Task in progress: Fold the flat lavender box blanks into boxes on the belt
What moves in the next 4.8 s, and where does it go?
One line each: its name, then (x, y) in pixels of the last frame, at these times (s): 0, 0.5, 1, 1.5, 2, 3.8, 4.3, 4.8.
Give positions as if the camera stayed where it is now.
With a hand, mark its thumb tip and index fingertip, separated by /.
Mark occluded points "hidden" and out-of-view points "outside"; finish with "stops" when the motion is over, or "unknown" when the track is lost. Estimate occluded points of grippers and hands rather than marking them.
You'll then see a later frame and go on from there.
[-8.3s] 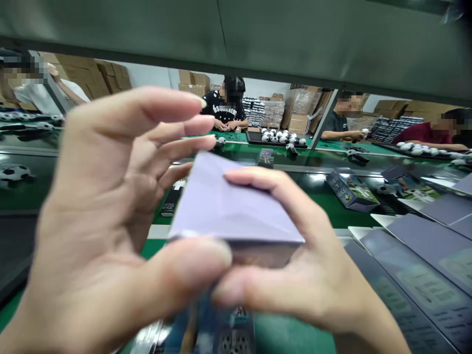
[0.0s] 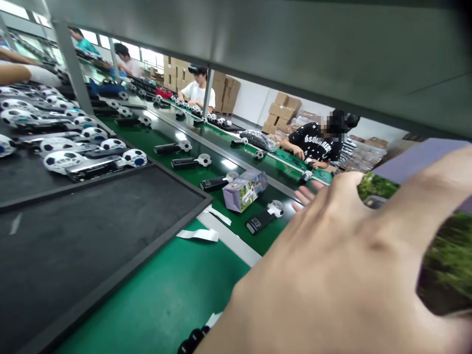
lavender printed box: (428, 216) hidden hidden hidden outside (377, 244) stops

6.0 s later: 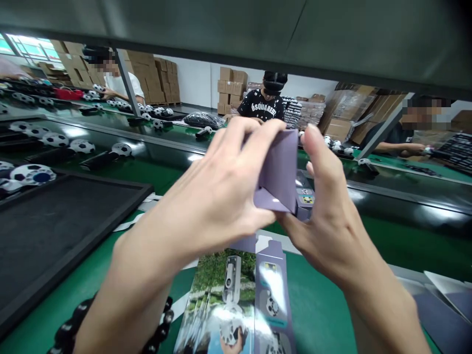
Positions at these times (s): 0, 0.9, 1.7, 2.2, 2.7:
lavender printed box: (277, 172) (220, 182) (220, 182) (220, 182) hidden
lavender printed box: (240, 300) (238, 298) (297, 198) (409, 200) (348, 199)
left hand: (267, 197)/(284, 123) (242, 231)/(234, 224) (265, 162)/(252, 112) (409, 264)/(390, 118) (395, 255)/(408, 182)
right hand: (286, 202)/(300, 133) (262, 237)/(271, 231) (380, 166)/(408, 149) unknown

